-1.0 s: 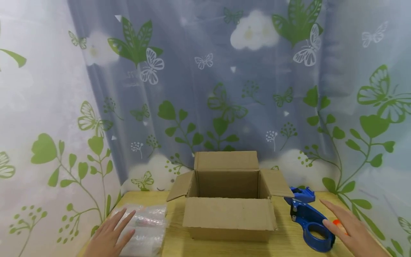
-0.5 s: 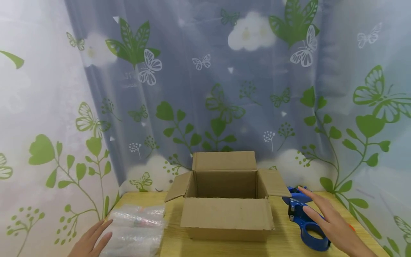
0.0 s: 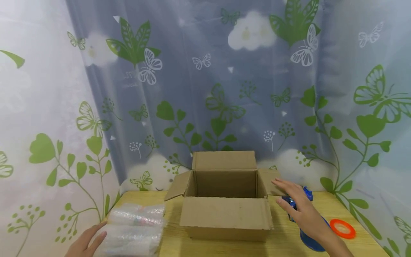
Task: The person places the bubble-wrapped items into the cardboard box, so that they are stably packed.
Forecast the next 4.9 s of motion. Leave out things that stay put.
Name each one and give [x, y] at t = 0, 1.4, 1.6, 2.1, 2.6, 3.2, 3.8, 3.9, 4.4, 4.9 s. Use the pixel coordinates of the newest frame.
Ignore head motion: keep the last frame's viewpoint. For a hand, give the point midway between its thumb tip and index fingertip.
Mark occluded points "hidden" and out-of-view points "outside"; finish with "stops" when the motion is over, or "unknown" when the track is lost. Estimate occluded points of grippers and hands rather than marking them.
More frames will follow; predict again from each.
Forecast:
white bubble-wrapped roll: [131, 237] [131, 237] [131, 237] [132, 236] [134, 236] [135, 237] [133, 226] [132, 225] [131, 201] [151, 191]
left hand: [112, 222] [124, 227] [125, 226] [127, 228] [128, 229] [129, 230] [127, 224] [126, 222] [125, 201] [145, 190]
right hand: [270, 185] [254, 188] [256, 188] stops

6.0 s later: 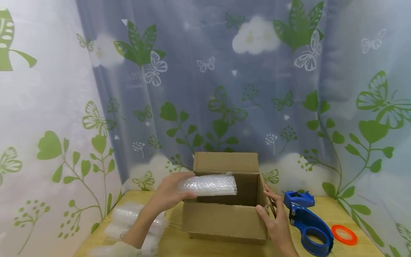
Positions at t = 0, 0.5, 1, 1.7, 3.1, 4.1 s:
white bubble-wrapped roll: [208, 186] [229, 190] [232, 193] [232, 198] hidden hidden
left hand: [197, 181] [217, 185] [221, 188] [221, 193] [198, 186] [152, 208]

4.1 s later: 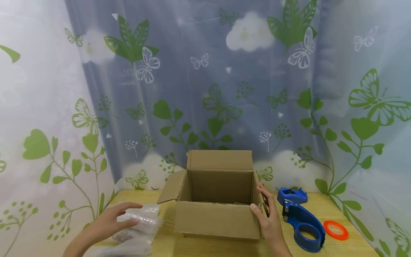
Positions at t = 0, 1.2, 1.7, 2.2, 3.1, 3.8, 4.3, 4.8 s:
slim white bubble-wrapped item: [120, 251] [120, 251] [126, 246] [126, 246] [126, 232] [128, 213] [135, 201] [149, 196]
left hand: [145, 208] [120, 239] [119, 244] [120, 242] [119, 225] [119, 208] [125, 196] [142, 193]

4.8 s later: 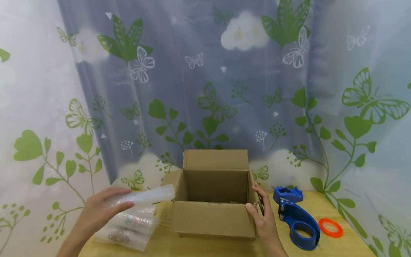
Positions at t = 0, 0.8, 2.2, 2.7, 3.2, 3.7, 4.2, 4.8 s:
slim white bubble-wrapped item: [141, 196] [187, 188] [219, 185] [220, 187] [220, 191] [215, 196] stops
left hand: [137, 193] [178, 184] [211, 180] [211, 181] [210, 185] [210, 184] [209, 179] [179, 182]

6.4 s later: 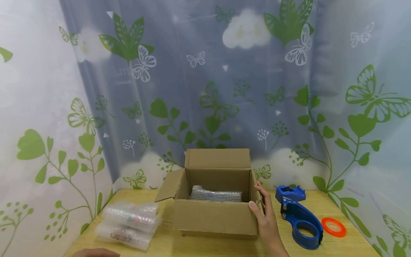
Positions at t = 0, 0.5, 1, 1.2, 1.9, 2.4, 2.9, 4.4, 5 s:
bubble-wrapped item with red markings: hidden hidden hidden [130, 251] [135, 221] [149, 196] [172, 186] [215, 189] [214, 192]

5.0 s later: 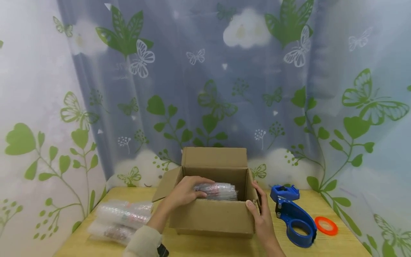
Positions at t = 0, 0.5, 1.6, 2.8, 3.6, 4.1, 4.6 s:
bubble-wrapped item with red markings: [212, 191] [212, 199] stops
bubble-wrapped pink and teal item: [124, 215] [124, 215] [124, 215] [124, 215] [127, 216] [123, 207] [117, 189]
left hand: [211, 186] [211, 185] [209, 183] [147, 189] [132, 212] [117, 202] [115, 186]

